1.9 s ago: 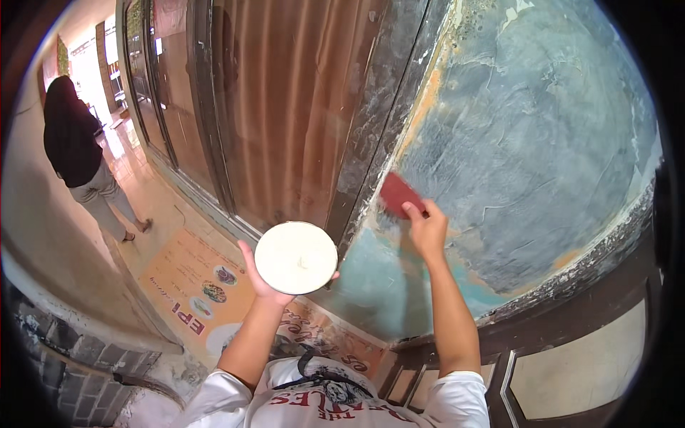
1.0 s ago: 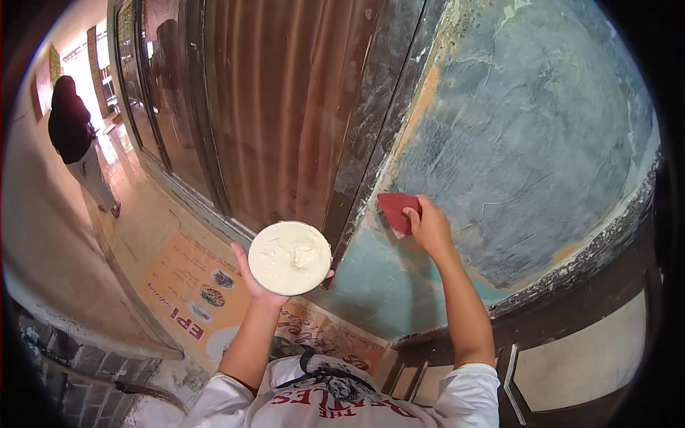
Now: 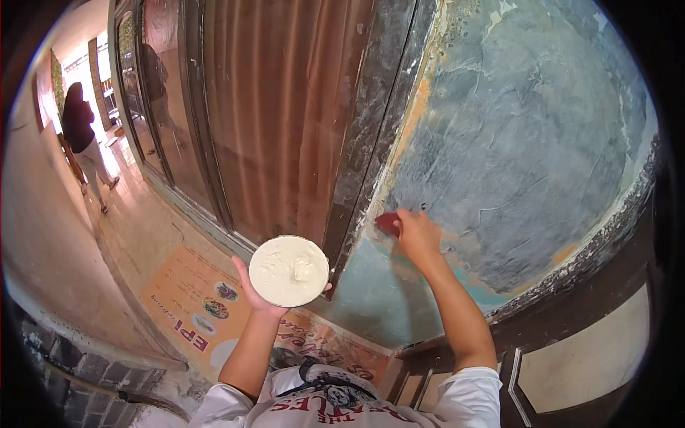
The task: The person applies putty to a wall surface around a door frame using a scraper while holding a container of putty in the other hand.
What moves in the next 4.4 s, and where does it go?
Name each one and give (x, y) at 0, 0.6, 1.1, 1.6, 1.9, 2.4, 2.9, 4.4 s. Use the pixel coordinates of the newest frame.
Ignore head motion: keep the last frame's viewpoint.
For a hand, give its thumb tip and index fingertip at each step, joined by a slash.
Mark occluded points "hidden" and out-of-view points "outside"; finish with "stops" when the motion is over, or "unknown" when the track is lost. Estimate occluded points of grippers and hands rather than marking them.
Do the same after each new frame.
round container of white putty: (289, 272) (298, 272) (298, 272) (299, 272) (308, 271) (360, 268) (408, 282) (363, 294)
red plastic scraper: (389, 224) (387, 223) (390, 216) (396, 210) (386, 234) (431, 243) (459, 266) (391, 229)
right hand: (396, 222)/(400, 220) (392, 227)/(395, 224) (398, 216)/(402, 214) (406, 209)/(408, 206) (391, 236)/(395, 232) (438, 228)/(433, 222) (461, 252)/(457, 241) (397, 230)/(401, 225)

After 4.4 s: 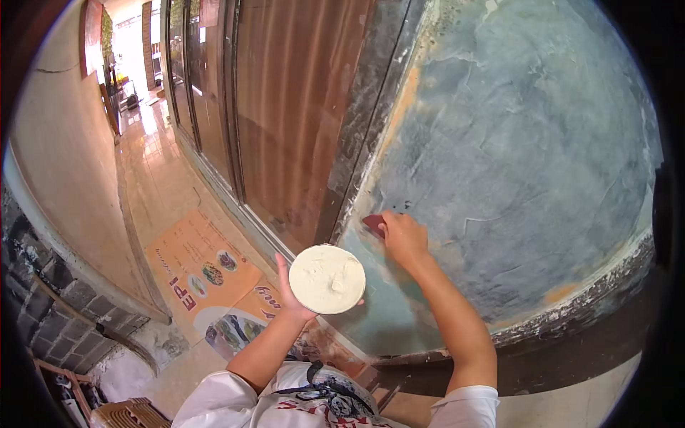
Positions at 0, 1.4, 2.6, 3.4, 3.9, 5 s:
round container of white putty: (326, 279) (283, 251) (281, 250) (287, 248) (301, 256) (375, 289)
red plastic scraper: (375, 224) (373, 217) (363, 238) (396, 195) (399, 195) (421, 286)
left hand: (274, 253)/(331, 246) (236, 221)/(292, 216) (231, 221)/(289, 214) (237, 221)/(292, 214) (250, 227)/(306, 219) (316, 250)/(390, 250)
right hand: (381, 226)/(386, 223) (380, 219)/(383, 216) (370, 239)/(372, 235) (404, 197)/(408, 197) (407, 198)/(411, 195) (424, 262)/(422, 257)

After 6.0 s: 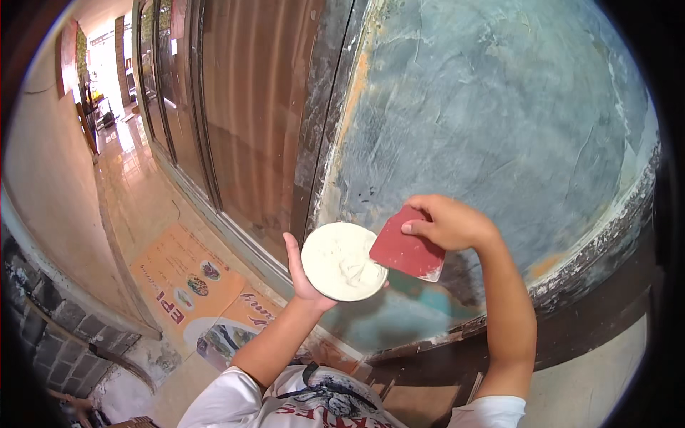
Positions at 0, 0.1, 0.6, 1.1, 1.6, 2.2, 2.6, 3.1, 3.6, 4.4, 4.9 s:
round container of white putty: (344, 261) (346, 259) (336, 255) (310, 246) (266, 246) (263, 240) stops
red plastic scraper: (408, 246) (405, 241) (382, 226) (361, 205) (356, 210) (353, 219) (348, 218) (349, 221) (349, 220) (351, 228) (348, 230)
left hand: (282, 233)/(357, 224) (286, 231)/(358, 222) (283, 230)/(346, 223) (264, 224)/(317, 218) (220, 229)/(270, 217) (219, 222)/(265, 212) (218, 221)/(266, 211) (215, 225)/(264, 213) stops
right hand: (403, 227)/(405, 221) (403, 226)/(403, 219) (386, 208)/(391, 207) (367, 197)/(376, 189) (363, 211)/(370, 209) (358, 222)/(364, 219) (356, 219)/(361, 216) (354, 223)/(360, 221) (353, 223)/(359, 221) (359, 227)/(364, 224) (353, 231)/(357, 228)

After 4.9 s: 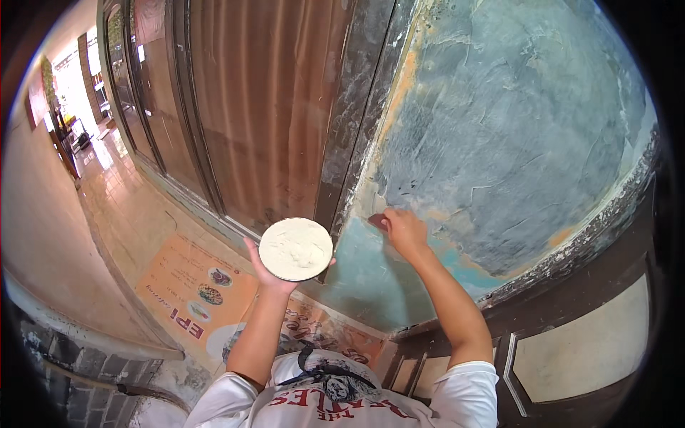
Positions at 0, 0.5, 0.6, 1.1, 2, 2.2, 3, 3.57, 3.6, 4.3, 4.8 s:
round container of white putty: (295, 249) (294, 248) (295, 248) (294, 251) (296, 256) (296, 258) (299, 256) (300, 256) (300, 256) (352, 249) (374, 258)
red plastic scraper: (378, 221) (375, 222) (376, 213) (378, 219) (381, 227) (387, 199) (376, 224) (388, 224) (389, 222) (419, 228) (471, 242)
right hand: (383, 222)/(386, 218) (381, 221)/(385, 217) (381, 216)/(385, 214) (382, 224)/(385, 220) (384, 228)/(389, 224) (394, 199)/(398, 195) (382, 224)/(386, 221) (394, 224)/(398, 221) (394, 224)/(399, 221) (430, 224)/(427, 216) (479, 262)/(477, 257)

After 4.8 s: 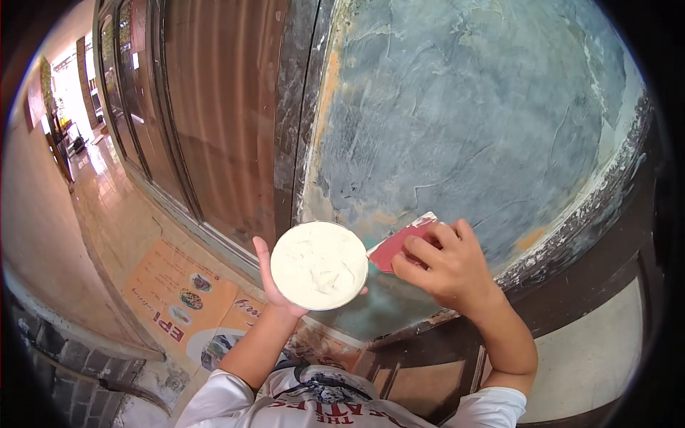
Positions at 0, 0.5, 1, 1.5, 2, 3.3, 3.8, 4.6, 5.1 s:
round container of white putty: (307, 260) (329, 269) (332, 268) (338, 277) (338, 276) (260, 273) (252, 265) (244, 269) (246, 268)
red plastic scraper: (401, 245) (410, 251) (408, 245) (399, 240) (390, 243) (343, 228) (342, 229) (338, 233) (337, 234)
right hand: (412, 267)/(406, 261) (419, 274)/(415, 268) (414, 275)/(408, 268) (406, 269)/(401, 262) (399, 267)/(392, 261) (349, 231)/(352, 229) (347, 233)/(351, 230) stops

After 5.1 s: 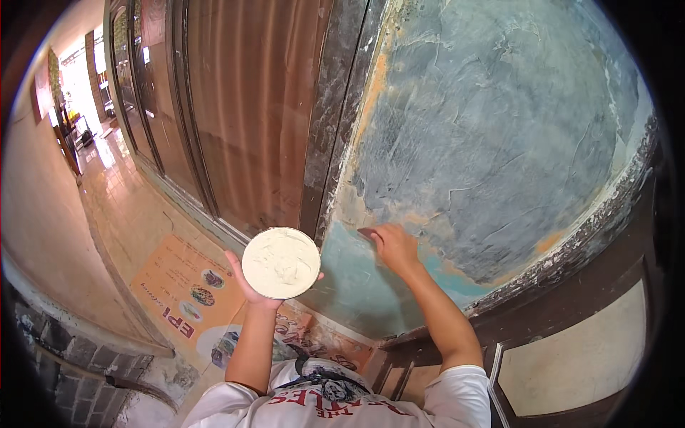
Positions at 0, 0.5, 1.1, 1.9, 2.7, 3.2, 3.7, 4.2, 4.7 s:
round container of white putty: (278, 266) (280, 264) (280, 263) (282, 264) (302, 248) (308, 248) (315, 253) (294, 264) (292, 263)
red plastic scraper: (367, 233) (370, 233) (369, 231) (384, 218) (367, 241) (372, 241) (383, 225) (383, 238) (382, 236)
right hand: (374, 234)/(375, 231) (377, 235)/(379, 232) (373, 236)/(374, 231) (391, 215)/(395, 210) (385, 259)/(375, 250) (381, 266)/(373, 260) (402, 235)/(401, 230) (389, 237)/(394, 235) (388, 235)/(393, 232)

